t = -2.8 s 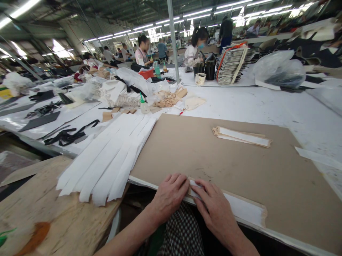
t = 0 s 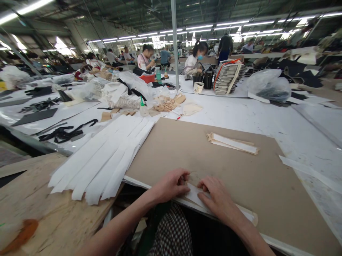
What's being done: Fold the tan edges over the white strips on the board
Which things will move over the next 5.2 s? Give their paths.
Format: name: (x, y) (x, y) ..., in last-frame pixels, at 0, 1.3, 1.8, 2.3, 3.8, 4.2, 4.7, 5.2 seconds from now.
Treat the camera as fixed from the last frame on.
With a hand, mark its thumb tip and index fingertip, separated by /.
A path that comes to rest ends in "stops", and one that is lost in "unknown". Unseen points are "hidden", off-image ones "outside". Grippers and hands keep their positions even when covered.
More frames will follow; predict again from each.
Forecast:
left hand: (187, 191)/(191, 178) (185, 184)/(187, 186) (183, 188)/(185, 189) (190, 189)/(187, 193) (193, 198)/(196, 190) (195, 199)/(201, 188) (204, 203)/(207, 195) (210, 195)/(207, 197)
right hand: (201, 193)/(200, 192) (200, 188)/(197, 192) (202, 192)/(194, 189) (203, 195)/(194, 189) (215, 204)/(209, 196) (215, 205)/(208, 195) (215, 202)/(209, 196) (233, 201)/(226, 199)

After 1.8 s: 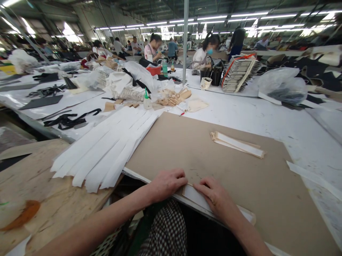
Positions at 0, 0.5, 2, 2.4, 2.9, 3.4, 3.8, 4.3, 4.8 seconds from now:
tan strip with white lining: (214, 203) (214, 203) (211, 204) (211, 204) (213, 206) (220, 208) (223, 209) (224, 210) (228, 211)
left hand: (182, 185)/(184, 186) (189, 187)/(185, 190) (192, 197)/(195, 189) (193, 197)/(201, 187) (203, 202)/(207, 195) (210, 196)/(206, 197) (215, 206)/(218, 201) (220, 212)/(224, 207) (232, 209)/(239, 204)
right hand: (201, 191)/(193, 187) (201, 194)/(193, 187) (214, 205)/(208, 195) (214, 205)/(208, 195) (214, 203)/(208, 196) (233, 204)/(226, 201) (238, 208)/(227, 203) (236, 213)/(228, 205) (244, 210)/(237, 205)

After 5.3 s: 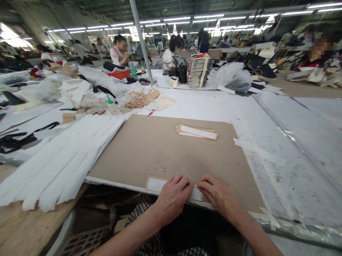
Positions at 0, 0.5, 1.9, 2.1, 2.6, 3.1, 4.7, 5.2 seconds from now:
tan strip with white lining: (179, 189) (174, 189) (178, 191) (179, 190) (178, 190) (180, 191) (209, 136) (193, 132)
left hand: (186, 193)/(194, 189) (194, 192)/(196, 191) (197, 197)/(202, 190) (189, 197)/(192, 190) (150, 190)/(154, 186) (144, 185)/(146, 179) (175, 129)/(178, 130) (127, 179)/(131, 171)
right hand: (201, 189)/(199, 190) (214, 193)/(206, 184) (212, 210)/(206, 190) stops

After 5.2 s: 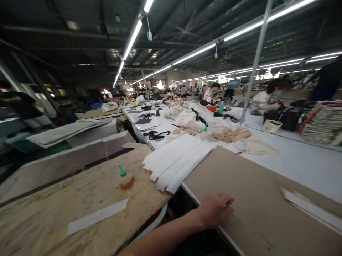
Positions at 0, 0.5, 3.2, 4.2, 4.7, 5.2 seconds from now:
tan strip: hidden hidden hidden (286, 254) (268, 246) (257, 241)
left hand: (232, 210)/(235, 204) (192, 216)/(194, 207) outside (239, 215)/(243, 195) (195, 186)/(198, 184) (184, 173)/(183, 178)

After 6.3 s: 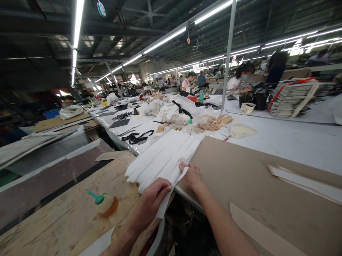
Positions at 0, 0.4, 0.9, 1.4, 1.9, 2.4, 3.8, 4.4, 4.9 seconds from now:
white strip: (173, 186) (213, 220) outside outside (289, 244) (290, 246) (287, 249) (290, 252) (291, 250)
left hand: (170, 187)/(173, 192) (192, 227)/(196, 230) outside (263, 227)/(253, 209) (260, 216)/(251, 201) (258, 216)/(252, 203) (247, 220)/(244, 204) (246, 219)/(243, 203) (245, 219)/(253, 216)
right hand: (177, 172)/(178, 166) (238, 191)/(213, 195) outside outside outside outside outside outside outside

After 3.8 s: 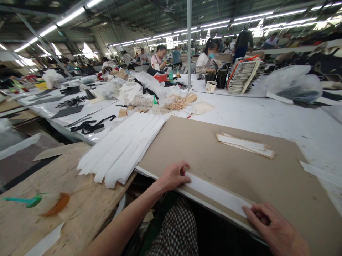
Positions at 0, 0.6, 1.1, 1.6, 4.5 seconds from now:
tan strip: (214, 196) (214, 196) (214, 196) (214, 196) (214, 189)
left hand: (190, 181)/(191, 170) (190, 181)/(190, 169) (189, 181)/(195, 177) (186, 185)/(197, 186) (242, 214)/(241, 204)
right hand: (246, 210)/(251, 216) (246, 209)/(251, 216) (249, 209)/(240, 202) (270, 209)/(257, 207) unknown

